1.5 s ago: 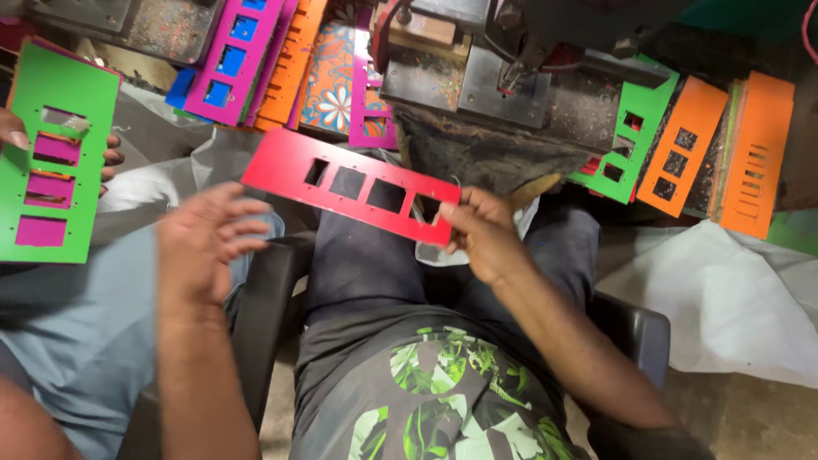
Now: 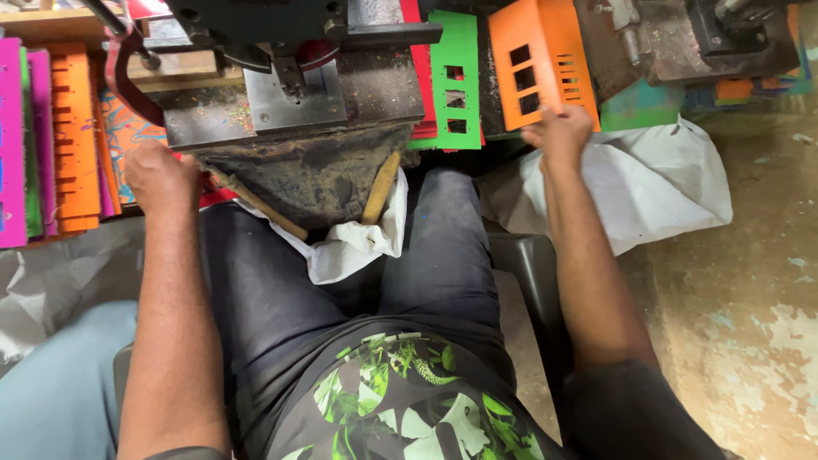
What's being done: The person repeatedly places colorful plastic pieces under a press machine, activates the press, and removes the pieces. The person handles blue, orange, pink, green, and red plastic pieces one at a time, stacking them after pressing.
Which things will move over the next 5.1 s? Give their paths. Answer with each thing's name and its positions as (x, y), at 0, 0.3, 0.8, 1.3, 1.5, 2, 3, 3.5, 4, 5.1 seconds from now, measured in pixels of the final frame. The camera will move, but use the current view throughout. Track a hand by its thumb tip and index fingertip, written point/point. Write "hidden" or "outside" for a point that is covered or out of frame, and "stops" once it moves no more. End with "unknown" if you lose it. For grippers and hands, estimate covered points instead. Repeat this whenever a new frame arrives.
red plastic plate with rectangular cutouts: (212, 189) (182, 156) stops
orange plastic plate with rectangular cutouts: (524, 64) (521, 61) (429, 82) (420, 73) (416, 72) (412, 73) (405, 75) (342, 75) stops
left hand: (183, 138)/(167, 147) (149, 154)/(157, 157) (391, 105)/(415, 111) (378, 131)/(369, 119) (353, 151)/(333, 110) (347, 153)/(333, 103) (333, 152)/(324, 105) (258, 147)/(261, 110) (257, 150)/(258, 109) (263, 152)/(260, 108)
right hand: (544, 97)/(548, 99) (602, 102)/(597, 91) (520, 86)/(529, 60) (497, 99)/(514, 60) (496, 100)/(517, 57) (491, 99)/(507, 63) (486, 103)/(501, 65) (434, 99)/(447, 64) (432, 101)/(444, 64) (434, 97)/(452, 63)

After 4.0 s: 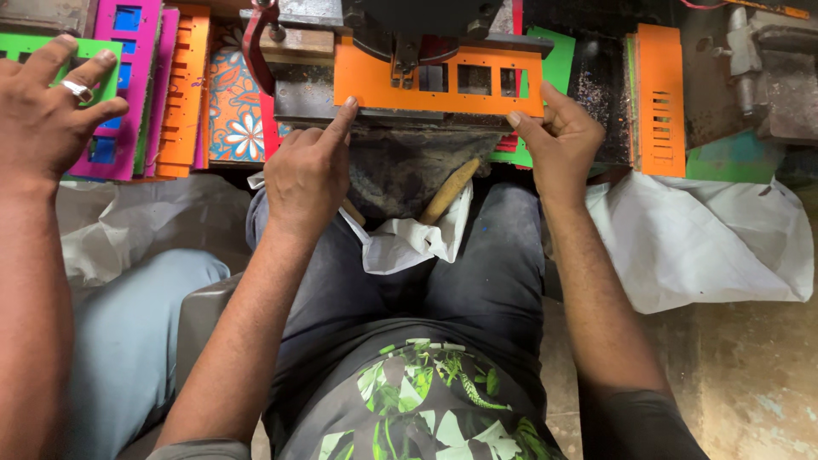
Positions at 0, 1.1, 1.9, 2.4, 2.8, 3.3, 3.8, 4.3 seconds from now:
orange plastic plate with rectangular cutouts: (438, 78) (442, 79) (443, 79) (442, 78) (442, 78) (445, 74) (463, 56) (467, 50)
left hand: (341, 136)/(353, 97) (346, 139)/(355, 97) (348, 140)/(355, 98) (347, 139)/(355, 96) (347, 140)/(356, 96) (347, 136)/(359, 95) (406, 156)/(397, 123) (388, 157)/(364, 120)
right hand: (516, 118)/(538, 83) (520, 115)/(546, 84) (520, 116)/(546, 85) (518, 114)/(546, 83) (518, 115)/(545, 85) (544, 101)/(550, 78) (566, 60)/(559, 53) (557, 46)/(558, 38)

